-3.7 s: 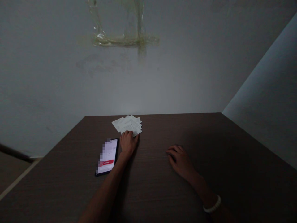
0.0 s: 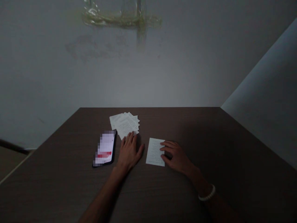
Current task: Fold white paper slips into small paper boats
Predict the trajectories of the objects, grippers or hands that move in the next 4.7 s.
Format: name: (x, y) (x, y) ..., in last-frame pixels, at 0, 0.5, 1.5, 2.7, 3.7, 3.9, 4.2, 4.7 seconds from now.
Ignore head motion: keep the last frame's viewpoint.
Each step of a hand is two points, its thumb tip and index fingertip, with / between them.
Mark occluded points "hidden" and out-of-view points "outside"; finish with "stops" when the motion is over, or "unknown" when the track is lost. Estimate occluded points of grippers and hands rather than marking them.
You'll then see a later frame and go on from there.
white paper slip: (156, 152) (155, 153) (154, 153) (156, 144) (154, 144) (154, 143) (154, 143) (150, 145)
left hand: (143, 146)/(137, 135) (149, 155)/(150, 147) (148, 154)/(149, 143) (144, 147)/(144, 141) (141, 143)/(142, 142) (142, 143)/(142, 142) (143, 143)/(143, 143) (145, 144)/(145, 146)
right hand: (163, 155)/(160, 150) (162, 155)/(159, 149) (162, 144)/(160, 139) (165, 139)/(165, 141) (164, 140)/(163, 139) (164, 139)/(164, 140) (163, 140)/(164, 140) (158, 147)/(154, 145)

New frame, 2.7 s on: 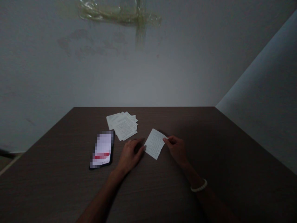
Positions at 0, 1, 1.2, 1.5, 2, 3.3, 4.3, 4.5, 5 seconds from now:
white paper slip: (155, 144) (154, 144) (153, 143) (153, 143) (150, 145) (152, 150) (156, 153) stops
left hand: (143, 147)/(143, 141) (141, 143)/(142, 142) (142, 143)/(141, 142) (143, 143)/(143, 143) (145, 144)/(145, 146) (148, 145)/(147, 147) (151, 147)/(149, 143) stops
right hand: (164, 138)/(164, 140) (163, 139)/(163, 139) (164, 139)/(163, 139) (163, 139)/(163, 139) (158, 147)/(154, 144) (156, 148)/(152, 139) (155, 146)/(155, 139) stops

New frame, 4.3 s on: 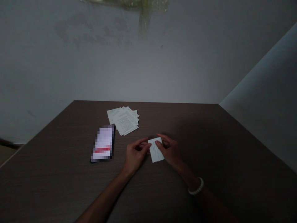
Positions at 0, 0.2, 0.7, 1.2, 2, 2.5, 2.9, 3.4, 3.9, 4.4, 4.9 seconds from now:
right hand: (156, 142)/(156, 136) (156, 143)/(155, 136) (155, 143)/(156, 136) (156, 142)/(156, 134) (156, 142)/(156, 135) (156, 143)/(156, 135) (155, 144)/(156, 135) (156, 143)/(156, 137) (156, 143)/(156, 137) (155, 144)/(156, 137) (158, 141)/(158, 142)

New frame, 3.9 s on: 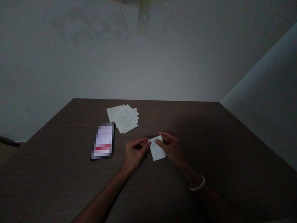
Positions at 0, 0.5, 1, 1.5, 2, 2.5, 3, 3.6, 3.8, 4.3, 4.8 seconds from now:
white paper slip: (157, 148) (157, 148) (156, 150) (156, 153) (156, 151) (156, 151) (154, 149) (153, 148) (154, 147) (152, 145) (153, 145)
left hand: (151, 143)/(149, 140) (150, 142)/(150, 141) (149, 142)/(149, 143) (150, 144)/(150, 145) stops
right hand: (155, 141)/(156, 135) (155, 142)/(156, 135) (158, 139)/(158, 140) (156, 142)/(156, 143) stops

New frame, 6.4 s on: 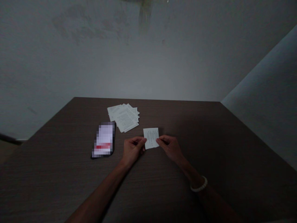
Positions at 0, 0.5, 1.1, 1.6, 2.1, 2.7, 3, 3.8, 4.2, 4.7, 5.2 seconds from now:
white paper slip: (151, 138) (150, 138) (156, 143) (158, 148) stops
left hand: (148, 139)/(147, 143) (146, 139)/(146, 143) (150, 143)/(150, 150) (152, 151)/(153, 145) (152, 152)/(152, 144) stops
right hand: (157, 140)/(156, 143) (156, 142)/(156, 144) (160, 139)/(159, 141) (160, 142)/(160, 142) (158, 144)/(154, 143) (156, 141)/(156, 141) (154, 141)/(155, 141) (161, 140)/(160, 139) (164, 139)/(164, 139) (162, 137)/(162, 138) (158, 141)/(158, 140)

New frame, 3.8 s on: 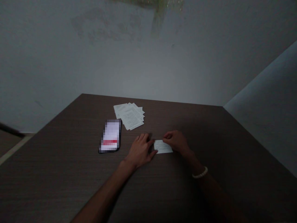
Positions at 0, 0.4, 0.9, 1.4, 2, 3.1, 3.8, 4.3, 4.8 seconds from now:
left hand: (157, 151)/(155, 142) (157, 151)/(155, 142) (157, 151)/(156, 142) (157, 151)/(156, 142) (156, 151)/(155, 141) (158, 153)/(157, 149) (158, 153)/(158, 147) (158, 153)/(158, 147) (157, 152)/(157, 143)
right hand: (164, 139)/(164, 139) (168, 139)/(168, 138) (166, 136)/(166, 137) (162, 140)/(161, 139) (171, 139)/(170, 138) (164, 145)/(163, 144) (164, 144)/(162, 140) (171, 154)/(168, 153) (165, 143)/(163, 138)

